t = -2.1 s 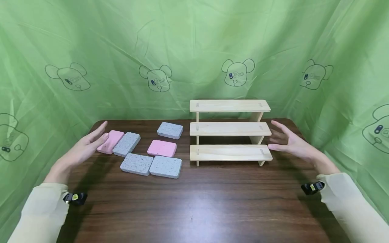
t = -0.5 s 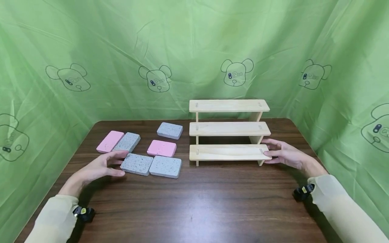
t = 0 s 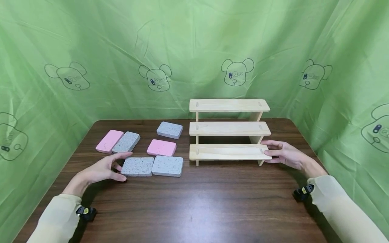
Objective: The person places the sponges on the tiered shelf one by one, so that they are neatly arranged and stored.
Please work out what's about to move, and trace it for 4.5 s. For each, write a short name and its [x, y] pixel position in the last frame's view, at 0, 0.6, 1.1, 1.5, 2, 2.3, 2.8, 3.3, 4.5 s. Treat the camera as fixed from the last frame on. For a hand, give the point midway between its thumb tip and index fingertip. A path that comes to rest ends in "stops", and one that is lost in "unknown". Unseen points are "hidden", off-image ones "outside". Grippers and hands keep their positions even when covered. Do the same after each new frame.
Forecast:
blue speckled sponge: [137, 166] [137, 165] [139, 160] [144, 158] [152, 152] [157, 146] [166, 136] [180, 120] [233, 100]
left hand: [126, 167] [124, 166] [126, 162] [130, 160] [140, 154] [144, 150] [153, 138] [168, 121] [223, 98]

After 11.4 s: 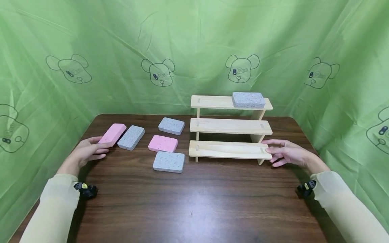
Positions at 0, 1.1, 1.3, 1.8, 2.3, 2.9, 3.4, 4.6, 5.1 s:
pink sponge: [112, 135] [114, 135] [115, 134] [116, 131] [124, 127] [142, 120] [157, 112] [186, 101] [196, 99]
left hand: [104, 141] [103, 143] [103, 142] [104, 139] [113, 133] [131, 127] [146, 119] [173, 101] [183, 96]

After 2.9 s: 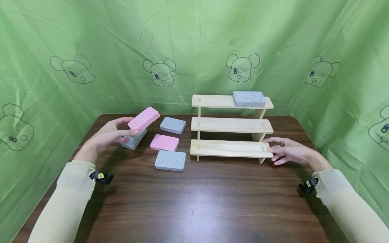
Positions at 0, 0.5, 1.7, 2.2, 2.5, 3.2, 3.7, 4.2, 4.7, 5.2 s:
pink sponge: [144, 119] [159, 112] [187, 100] [196, 98] [201, 97] [209, 97] [214, 97] stops
left hand: [133, 126] [148, 118] [174, 100] [184, 95] [188, 94] [197, 94] [201, 94] [203, 96] [203, 96] [196, 96]

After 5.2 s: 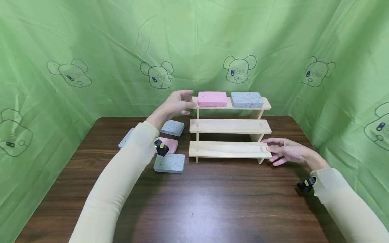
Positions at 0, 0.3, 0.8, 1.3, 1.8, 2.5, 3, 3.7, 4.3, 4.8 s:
blue speckled sponge: [169, 163] [169, 163] [169, 163] [169, 163] [169, 163] [170, 163] [170, 163] [170, 163] [169, 162] [173, 152]
left hand: [194, 97] [187, 103] [167, 122] [152, 150] [158, 160] [159, 164] [159, 164] [159, 164] [157, 162] [161, 154]

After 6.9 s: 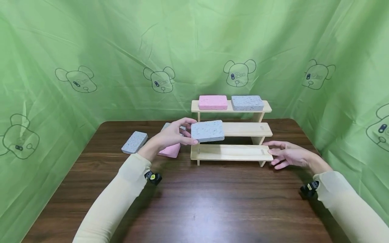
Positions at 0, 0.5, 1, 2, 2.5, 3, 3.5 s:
blue speckled sponge: [207, 131] [212, 131] [219, 128] [237, 126] [249, 127] [252, 127] [253, 127]
left hand: [196, 133] [201, 131] [209, 127] [229, 125] [242, 126] stops

